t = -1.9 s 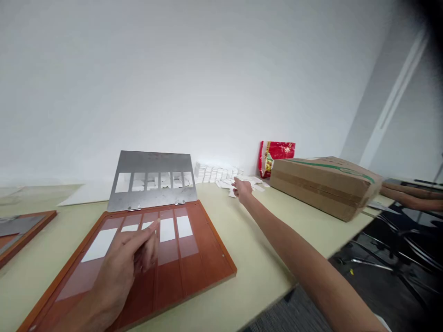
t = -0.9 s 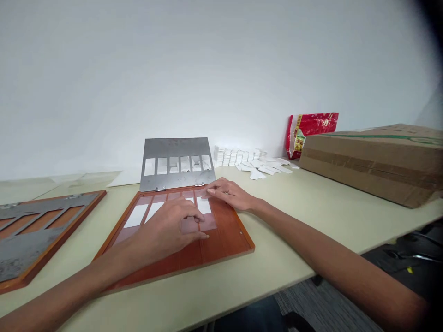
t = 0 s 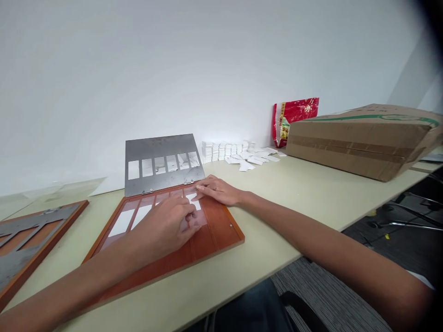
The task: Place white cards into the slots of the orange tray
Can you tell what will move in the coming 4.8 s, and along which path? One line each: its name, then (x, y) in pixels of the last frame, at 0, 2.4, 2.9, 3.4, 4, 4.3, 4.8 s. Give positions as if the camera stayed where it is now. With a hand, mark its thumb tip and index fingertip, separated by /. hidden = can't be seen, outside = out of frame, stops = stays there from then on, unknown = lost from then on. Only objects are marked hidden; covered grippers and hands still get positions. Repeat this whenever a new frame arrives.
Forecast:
translucent plastic film strip: (199, 218) (196, 208) (197, 209) (198, 212) (196, 216) stops
right hand: (197, 189)/(193, 202) (202, 201)/(198, 204) (202, 200)/(197, 205) (201, 202)/(195, 203) stops

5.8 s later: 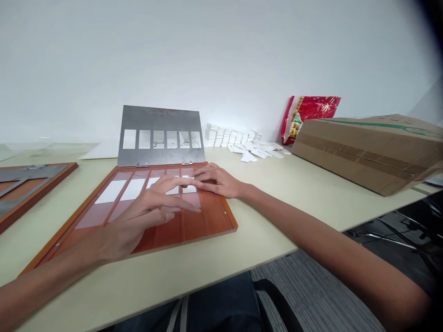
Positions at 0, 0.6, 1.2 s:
translucent plastic film strip: (191, 199) (191, 190) (191, 185)
left hand: (176, 209)/(199, 216) (189, 191)/(189, 195) (189, 196)/(188, 199)

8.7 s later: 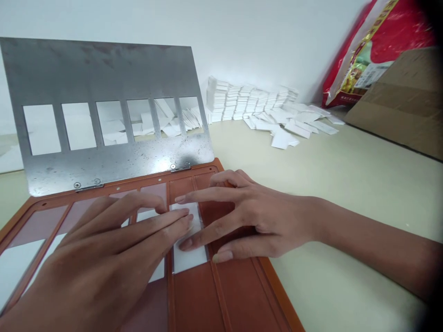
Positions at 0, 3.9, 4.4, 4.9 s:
white card: (188, 238) (188, 237) (185, 250) (187, 265)
translucent plastic film strip: (189, 243) (189, 242) (186, 255) (188, 272)
right hand: (219, 265)/(188, 251) (205, 231)/(181, 227) (184, 247)/(183, 214) (200, 298)/(185, 223)

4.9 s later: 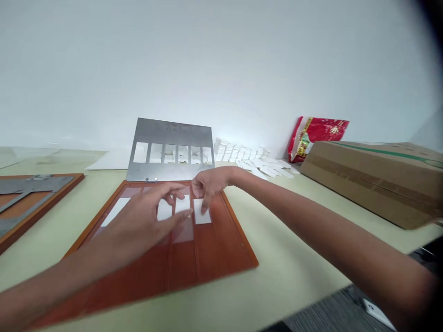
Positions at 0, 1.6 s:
white card: (202, 211) (290, 224)
translucent plastic film strip: (202, 214) (290, 224)
left hand: (188, 205)/(183, 189) (291, 229)/(285, 217)
right hand: (208, 219)/(202, 197) (295, 231)/(296, 224)

